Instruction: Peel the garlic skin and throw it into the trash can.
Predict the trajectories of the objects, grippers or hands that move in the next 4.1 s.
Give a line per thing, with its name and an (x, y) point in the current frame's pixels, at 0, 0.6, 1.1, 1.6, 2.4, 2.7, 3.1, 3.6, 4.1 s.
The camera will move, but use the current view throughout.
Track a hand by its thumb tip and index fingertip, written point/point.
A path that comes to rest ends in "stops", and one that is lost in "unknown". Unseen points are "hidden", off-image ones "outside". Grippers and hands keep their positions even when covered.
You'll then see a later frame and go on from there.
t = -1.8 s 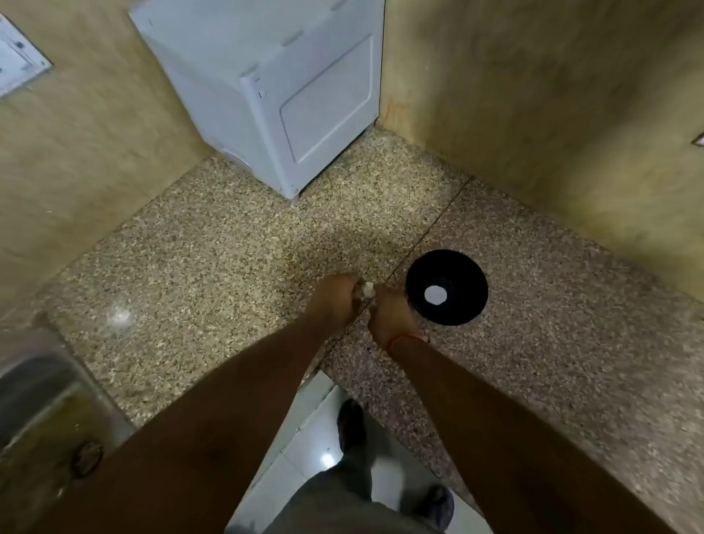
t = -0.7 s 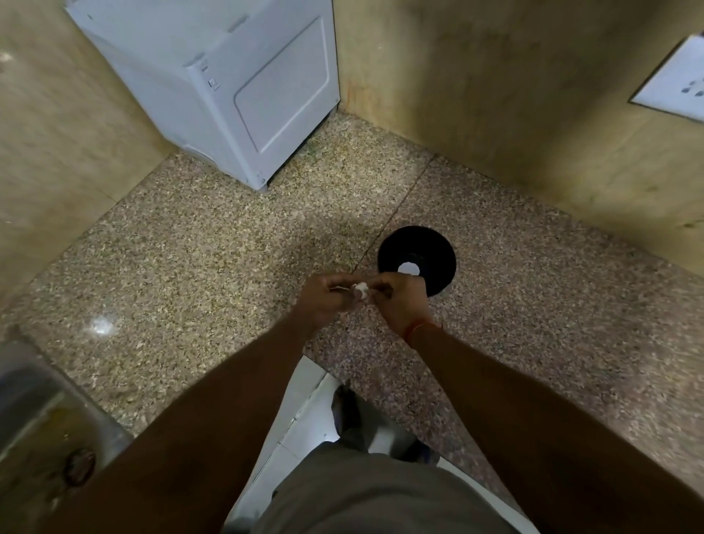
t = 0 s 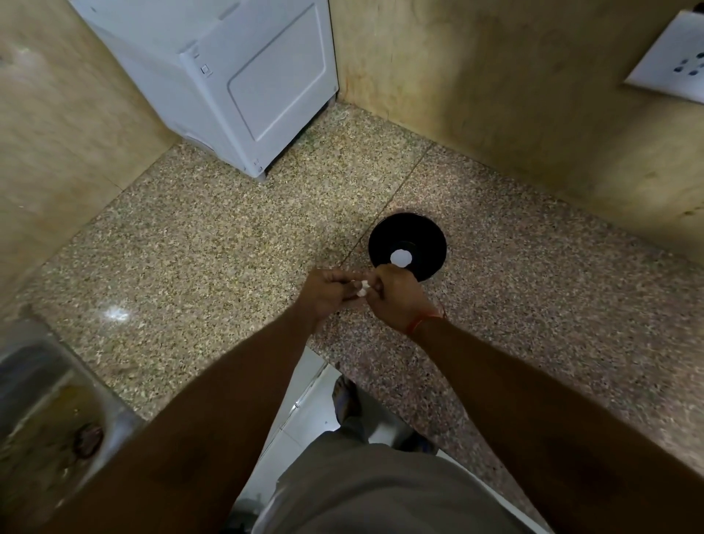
small garlic clove: hidden (390, 313) (391, 319) (388, 336) (384, 345) stops
left hand: (360, 287)/(362, 283) (362, 293)/(368, 299) (364, 292)/(359, 304) (382, 340)/(382, 346) (381, 348)/(376, 359) stops
right hand: (371, 288)/(379, 292) (393, 321)/(392, 318) (393, 326)/(389, 320) (392, 341)/(390, 335) (398, 347)/(401, 356) (400, 345)/(401, 352) (398, 349)/(395, 351) (397, 348)/(394, 350) (398, 347)/(391, 347)

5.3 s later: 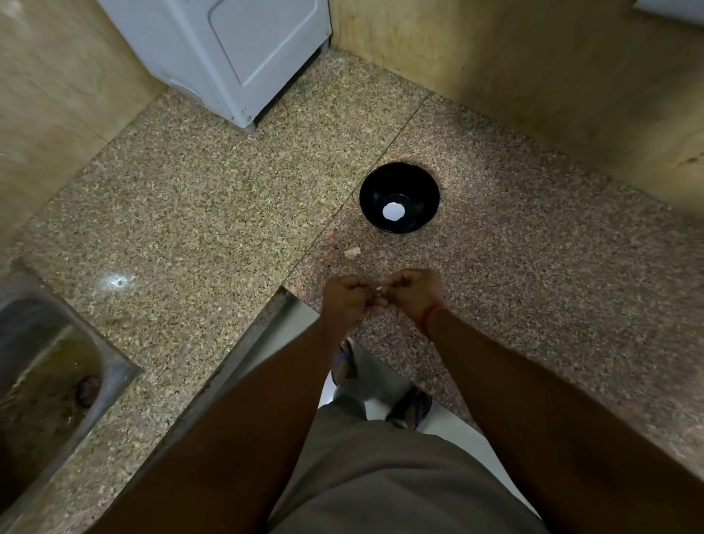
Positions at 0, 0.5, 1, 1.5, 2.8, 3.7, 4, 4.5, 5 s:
small garlic clove: (380, 290) (384, 290) (389, 286) (386, 285) (393, 285) stops
right hand: (383, 296)/(386, 290) (389, 291)/(389, 286) (388, 289)/(391, 286) (386, 287)/(387, 284) (402, 291)/(399, 288) stops

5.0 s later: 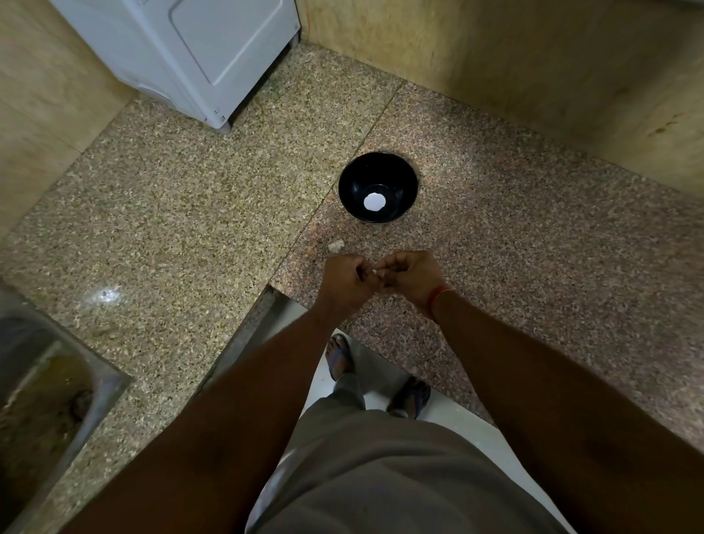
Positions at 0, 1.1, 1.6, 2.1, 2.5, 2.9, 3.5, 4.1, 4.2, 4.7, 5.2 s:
small garlic clove: (376, 272) (379, 269) (379, 269) (377, 271) (378, 269) (377, 269) (381, 264) (388, 268) (393, 269) hidden hidden
papery garlic skin: hidden hidden hidden hidden hidden hidden (376, 268) (371, 266) (370, 266) (368, 273) (365, 279)
right hand: (382, 278)/(379, 272) (382, 274)/(379, 270) (383, 274)/(381, 268) (381, 276)/(378, 271) (383, 274)/(380, 268) (381, 272)/(379, 267) (384, 271)/(384, 260) (391, 275)/(394, 259) (395, 277)/(398, 259) (407, 266)/(393, 249) (378, 280)/(373, 275)

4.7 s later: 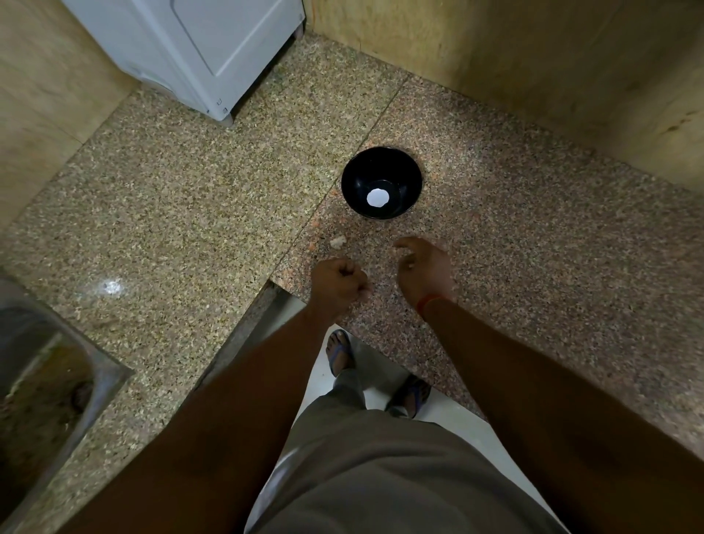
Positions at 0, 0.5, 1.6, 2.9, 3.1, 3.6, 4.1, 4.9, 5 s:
papery garlic skin: (369, 270) (367, 276) hidden (260, 433) (203, 525) outside (226, 523) hidden hidden
left hand: (362, 278)/(356, 289) (361, 278)/(365, 281) (354, 311)/(362, 306) (259, 432)/(269, 430) (208, 519)/(212, 528) outside outside/(229, 526) outside outside
right hand: (410, 263)/(395, 246) (380, 277)/(375, 272) (394, 294)/(391, 291) (284, 416)/(281, 409) (228, 499)/(224, 496) outside (232, 516)/(232, 514) (231, 524)/(219, 523) (225, 531)/(214, 527)

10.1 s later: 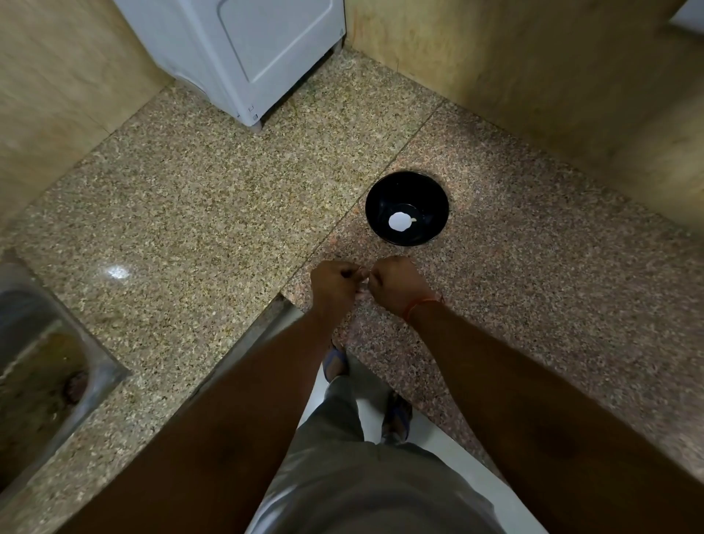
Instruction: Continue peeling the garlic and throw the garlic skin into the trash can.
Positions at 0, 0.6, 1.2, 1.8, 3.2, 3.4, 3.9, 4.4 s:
small garlic clove: hidden (388, 281) (413, 329) (416, 338) (420, 338) (419, 332) (422, 333) (424, 329)
left hand: (365, 276)/(368, 279) (366, 266)/(363, 262) (408, 335)/(405, 340) (410, 337)/(408, 349) (412, 335)/(416, 346) (413, 334)/(412, 341) (415, 337)/(416, 342) (419, 329)/(414, 343)
right hand: (374, 277)/(381, 286) (395, 281)/(391, 284) (421, 333)/(418, 328) (425, 340)/(419, 339) (424, 341)/(422, 336) (425, 338)/(424, 331) (427, 340)/(426, 331) (431, 336)/(424, 326)

